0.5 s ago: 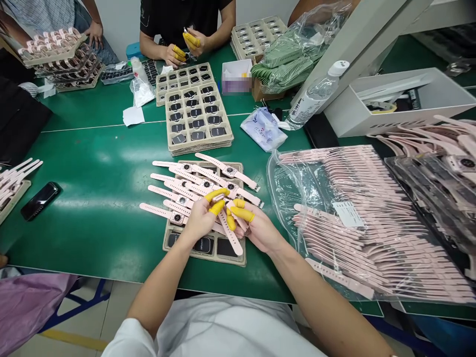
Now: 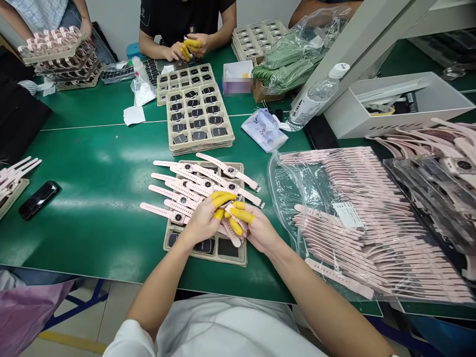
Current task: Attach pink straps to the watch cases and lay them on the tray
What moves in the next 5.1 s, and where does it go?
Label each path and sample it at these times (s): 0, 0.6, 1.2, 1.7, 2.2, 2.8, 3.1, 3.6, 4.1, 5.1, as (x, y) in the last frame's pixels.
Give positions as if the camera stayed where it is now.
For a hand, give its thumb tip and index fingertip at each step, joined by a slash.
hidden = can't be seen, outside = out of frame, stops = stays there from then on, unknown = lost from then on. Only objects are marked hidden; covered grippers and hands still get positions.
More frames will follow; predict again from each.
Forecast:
smartwatch with pink straps: (226, 208) (230, 207) (232, 202) (200, 198) (228, 243) stops
square watch case with black screen: (204, 245) (204, 245) (204, 245) (204, 245) hidden hidden hidden hidden (228, 189) (220, 193)
small bunch of pink buckle straps: hidden hidden hidden hidden hidden hidden (277, 170) (269, 177) (272, 181) (261, 178)
left hand: (220, 209)/(237, 197) (225, 209)/(238, 197) (224, 210)/(237, 190) (189, 200)/(196, 195) (205, 240)/(218, 236) (203, 249)/(205, 247) (202, 246)/(195, 246) (194, 240)/(195, 240) (231, 194)/(224, 191) (221, 197)/(228, 185)
right hand: (229, 208)/(229, 217) (232, 204)/(236, 215) (231, 210)/(230, 205) (282, 174)/(273, 169) (273, 163)/(279, 154) (280, 168)/(278, 170) (257, 190)/(256, 193) (272, 169)/(279, 171) (279, 172)/(275, 172) (229, 198)/(228, 207)

